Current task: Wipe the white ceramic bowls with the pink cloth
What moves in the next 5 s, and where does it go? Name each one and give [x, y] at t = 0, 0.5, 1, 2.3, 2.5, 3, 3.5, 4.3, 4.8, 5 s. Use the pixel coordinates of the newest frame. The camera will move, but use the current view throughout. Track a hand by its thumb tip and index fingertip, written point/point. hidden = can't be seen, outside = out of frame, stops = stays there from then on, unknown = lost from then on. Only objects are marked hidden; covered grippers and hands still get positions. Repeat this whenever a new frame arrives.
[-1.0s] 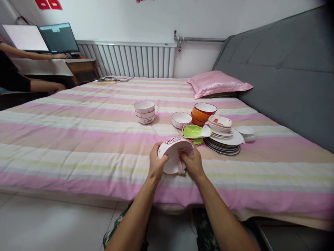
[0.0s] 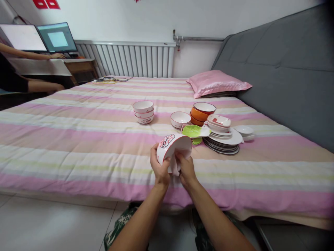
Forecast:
white ceramic bowl with red pattern: [174, 150] [178, 147] [170, 155] [171, 152] [170, 152] [173, 150] [164, 157] [162, 157] stops
left hand: [169, 157]/[162, 144] [177, 152]/[167, 139] [169, 154]/[166, 142] [161, 150]/[160, 142] [160, 149]/[159, 143] [163, 145]/[164, 138] [165, 158]/[165, 142] [162, 153]/[164, 144] stops
right hand: [177, 153]/[176, 150] [182, 150]/[180, 149] [180, 153]/[176, 142] [180, 150]/[177, 150] [178, 151]/[176, 151] [178, 153]/[176, 152] [175, 157]/[172, 144] [172, 158]/[173, 142] [178, 155]/[174, 143] [178, 154]/[173, 145]

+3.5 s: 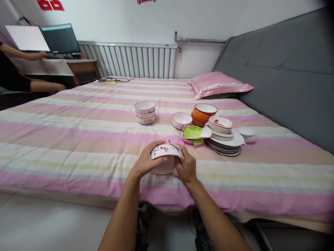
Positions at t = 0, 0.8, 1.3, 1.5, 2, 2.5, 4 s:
left hand: [167, 158]/[167, 143] [164, 153]/[166, 144] [163, 151]/[164, 144] [164, 151]/[164, 144] [165, 153]/[165, 144] [165, 153]/[164, 144] [162, 148]/[159, 140]
right hand: [177, 157]/[174, 145] [174, 159]/[176, 143] [180, 156]/[176, 144] [180, 155]/[176, 146] [176, 151]/[174, 143] [175, 152]/[172, 144] [176, 149]/[175, 148]

